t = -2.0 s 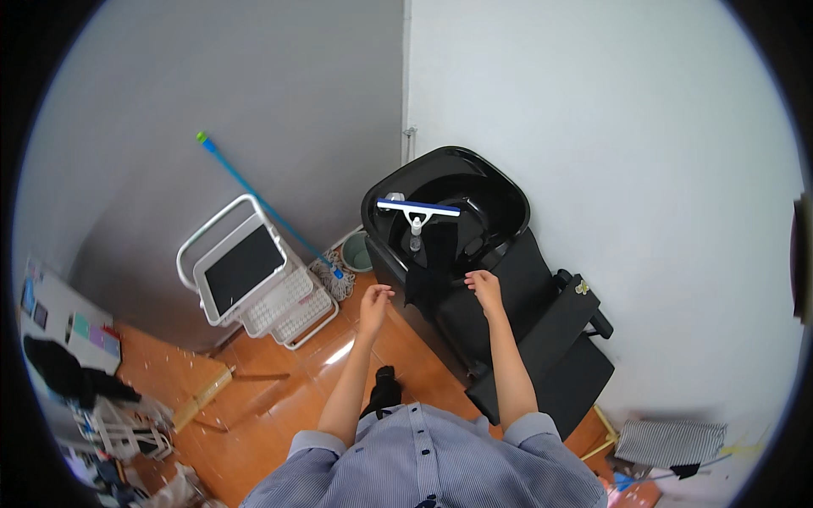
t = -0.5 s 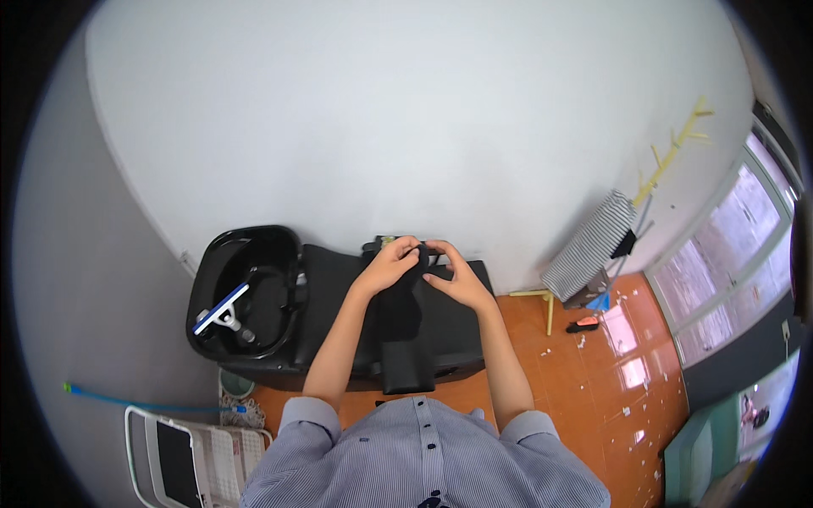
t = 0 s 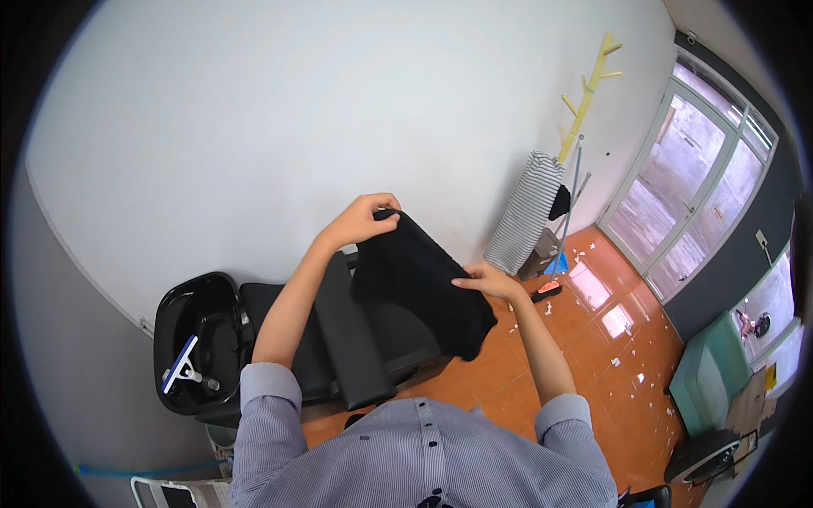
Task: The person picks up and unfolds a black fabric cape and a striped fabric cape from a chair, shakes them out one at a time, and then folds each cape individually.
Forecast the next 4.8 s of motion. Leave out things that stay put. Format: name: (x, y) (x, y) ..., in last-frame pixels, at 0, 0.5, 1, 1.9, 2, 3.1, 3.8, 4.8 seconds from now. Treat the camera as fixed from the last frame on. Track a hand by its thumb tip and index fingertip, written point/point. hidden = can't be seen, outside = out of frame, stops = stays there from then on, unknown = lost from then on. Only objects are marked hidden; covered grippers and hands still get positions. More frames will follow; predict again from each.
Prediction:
black fabric cape: (419, 282) (424, 264) (480, 248) (470, 314) (471, 317) (461, 357) (452, 334) (470, 288)
left hand: (397, 221)/(397, 221) (388, 222)/(383, 203) (361, 220)/(360, 211) (359, 222)/(374, 234) (361, 223)/(377, 237) (448, 301)/(464, 326) (447, 289)/(458, 306) (410, 248)/(406, 238)
right hand: (454, 285)/(450, 283) (507, 264)/(506, 260) (578, 215)/(584, 213) (623, 280)/(610, 280) (617, 281)/(605, 280) (477, 323)/(474, 314) (477, 291)/(478, 288) (548, 265)/(547, 264)

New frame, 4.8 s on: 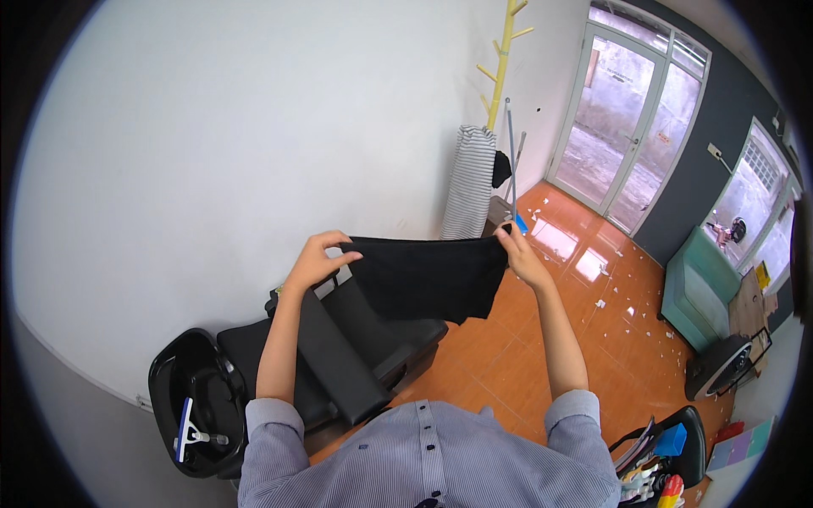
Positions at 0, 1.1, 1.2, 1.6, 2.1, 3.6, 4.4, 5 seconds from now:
black fabric cape: (426, 277) (426, 291) (428, 282) (431, 274) (448, 268) (400, 270) (378, 304) (323, 339)
left hand: (357, 254)/(351, 246) (419, 271)/(423, 274) (410, 270)/(425, 268) (408, 301)/(392, 301) (405, 314)/(403, 309) (351, 308)/(387, 284) (330, 312)/(343, 312) (298, 336)/(316, 314)
right hand: (497, 233)/(497, 233) (440, 262)/(436, 261) (426, 264)/(432, 262) (462, 247)/(453, 235) (507, 242)/(499, 226) (464, 245)/(439, 229) (411, 258)/(409, 259) (304, 303)/(308, 300)

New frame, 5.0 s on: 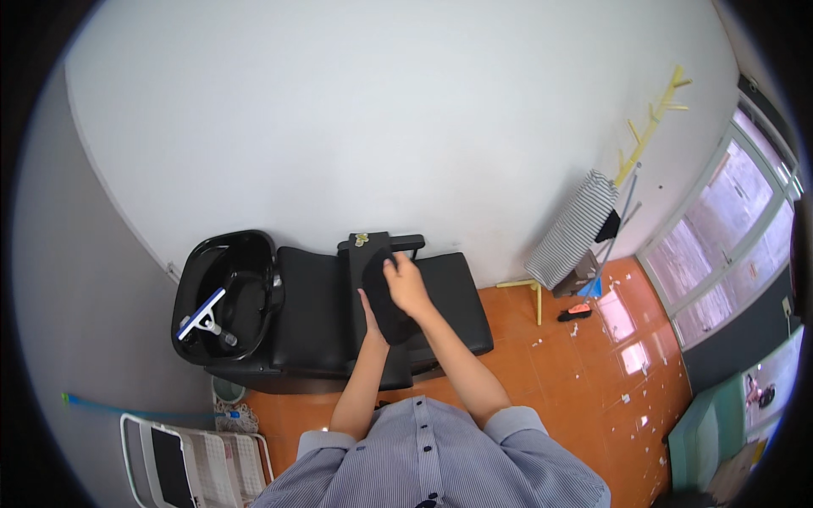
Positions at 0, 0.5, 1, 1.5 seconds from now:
black fabric cape: (385, 302) (356, 300) (282, 326) (219, 352)
left hand: (362, 288)/(388, 276) (322, 290)/(342, 284) (273, 313)/(261, 315) (206, 343)/(208, 343)
right hand: (386, 261)/(390, 260) (373, 263)/(384, 253) (279, 306)/(282, 311) (213, 334)/(217, 337)

